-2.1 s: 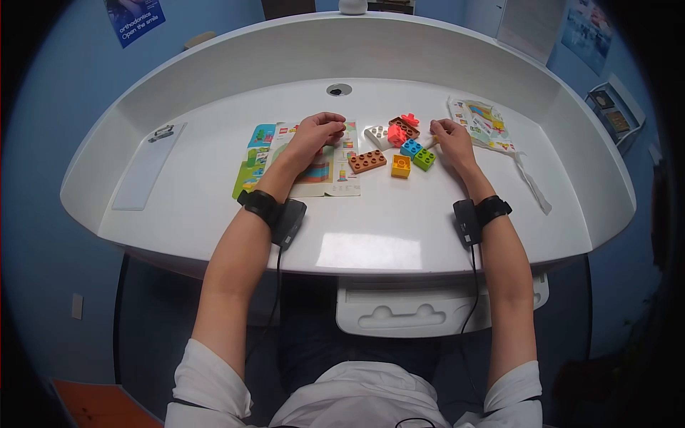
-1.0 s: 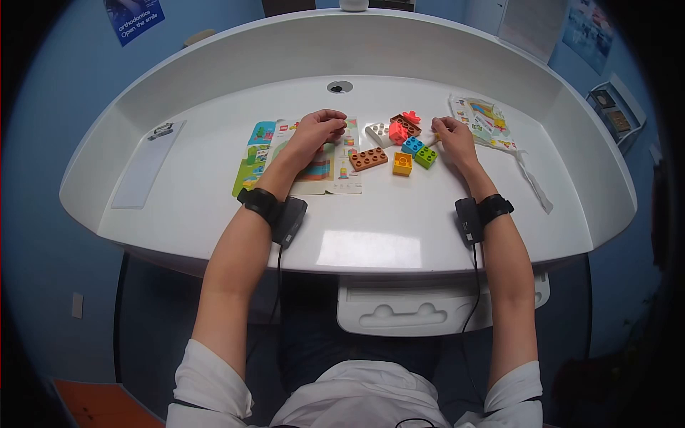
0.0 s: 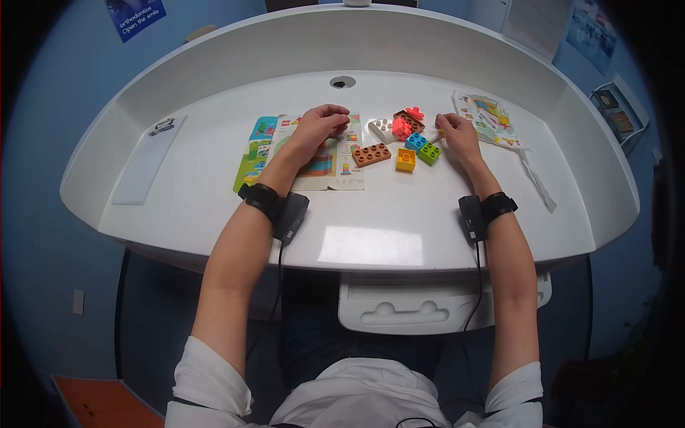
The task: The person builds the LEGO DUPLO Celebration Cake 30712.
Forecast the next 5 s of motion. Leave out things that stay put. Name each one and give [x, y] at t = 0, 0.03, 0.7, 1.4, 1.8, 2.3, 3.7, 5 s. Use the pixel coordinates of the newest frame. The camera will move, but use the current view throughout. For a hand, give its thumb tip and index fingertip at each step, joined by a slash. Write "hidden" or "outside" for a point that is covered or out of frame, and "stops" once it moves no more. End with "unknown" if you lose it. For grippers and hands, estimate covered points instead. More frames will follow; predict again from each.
brown 2x4 DUPLO plate: [371, 154] [371, 154] [371, 154] [371, 154] [371, 154] [371, 154] [371, 155] [387, 172]
yellow DUPLO brick: [406, 159] [406, 159] [406, 159] [406, 159] [406, 159] [406, 159] [404, 160] [395, 140]
left hand: [346, 113]/[348, 113] [345, 113]/[348, 112] [346, 112]/[349, 111] [347, 113]/[348, 111] [347, 112]/[349, 111] [346, 113]/[349, 111] [367, 141]/[366, 132] [382, 146]/[384, 133]

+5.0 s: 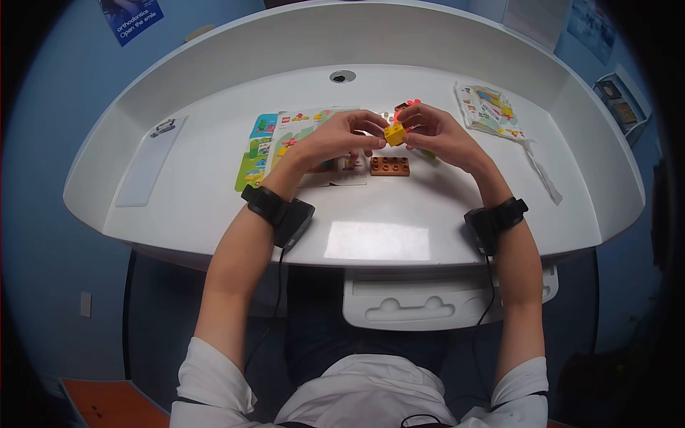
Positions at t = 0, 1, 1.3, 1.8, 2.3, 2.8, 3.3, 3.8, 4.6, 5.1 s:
yellow DUPLO brick: [395, 134] [405, 145] stops
blue DUPLO brick: hidden [414, 136] [414, 134] [415, 134] [401, 146] [391, 156] stops
left hand: [384, 140]/[385, 127] [380, 165]/[384, 147] [382, 164]/[383, 146] [379, 163]/[382, 145] [376, 164]/[382, 147] [381, 164]/[385, 146] [381, 164]/[381, 150] stops
right hand: [407, 136]/[398, 119] [426, 130]/[417, 127] [431, 130]/[417, 127] [417, 138]/[414, 127] [399, 148]/[403, 139] [397, 159]/[397, 150] [400, 162]/[398, 152] [402, 164]/[402, 154] stops

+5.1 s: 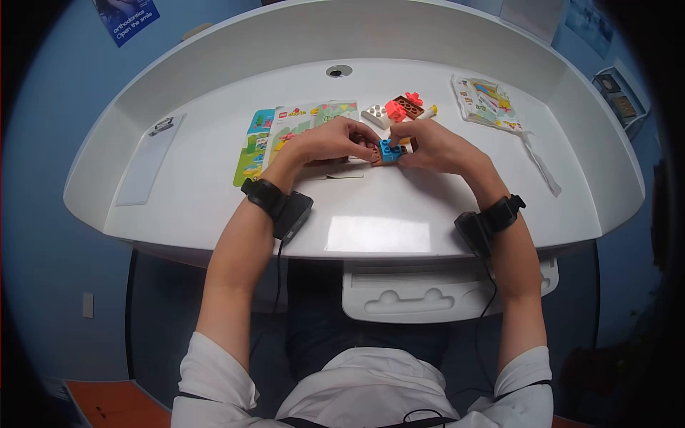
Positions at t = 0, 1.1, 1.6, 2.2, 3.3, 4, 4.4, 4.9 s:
coral pink DUPLO brick: [395, 110] [395, 110] [396, 106] [393, 140] stops
right hand: [401, 159]/[399, 146] [401, 116]/[399, 115] [406, 119]/[401, 115] [406, 144]/[395, 130] [413, 154]/[397, 139] [423, 156]/[402, 140] [414, 146]/[400, 139] [437, 111]/[437, 108]

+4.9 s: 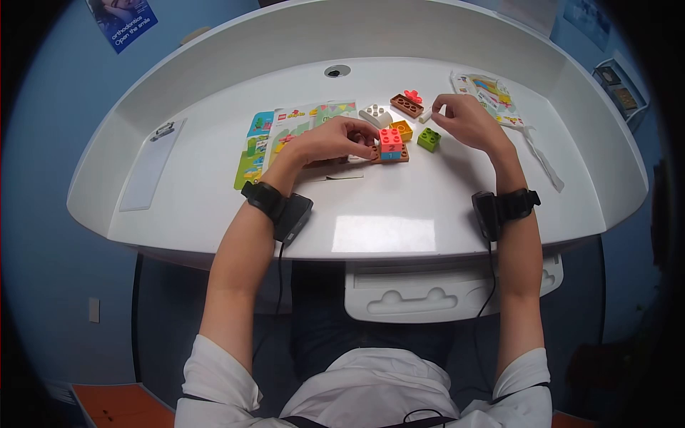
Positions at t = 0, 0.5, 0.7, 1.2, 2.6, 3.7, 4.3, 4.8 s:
lime green DUPLO brick: [429, 139] [426, 138] [426, 140] [425, 138] [388, 129] stops
right hand: [435, 109]/[436, 105] [430, 149]/[429, 124] [433, 153]/[428, 127] [445, 142]/[426, 126] [402, 138]/[395, 118] [405, 142]/[395, 124] [412, 131]/[400, 127] [417, 110]/[406, 100]

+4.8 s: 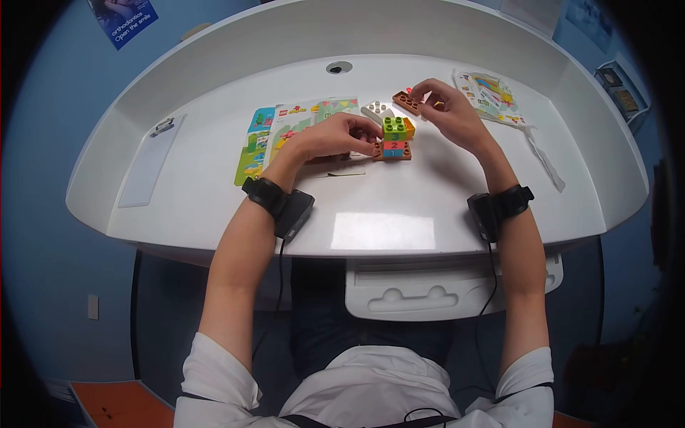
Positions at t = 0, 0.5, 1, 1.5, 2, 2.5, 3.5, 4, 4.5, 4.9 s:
yellow DUPLO brick: [410, 127] [413, 128] [413, 101] [412, 99] [408, 97] [412, 92] [406, 104] [406, 95] [405, 98] [398, 104]
right hand: [420, 107]/[408, 97] [411, 136]/[410, 127] [408, 105]/[415, 102] [411, 88]/[411, 90] [412, 98]/[403, 83] [414, 100]/[408, 80] [408, 114]/[400, 91] [409, 105]/[399, 84] [406, 110]/[404, 90] [403, 110]/[400, 94]

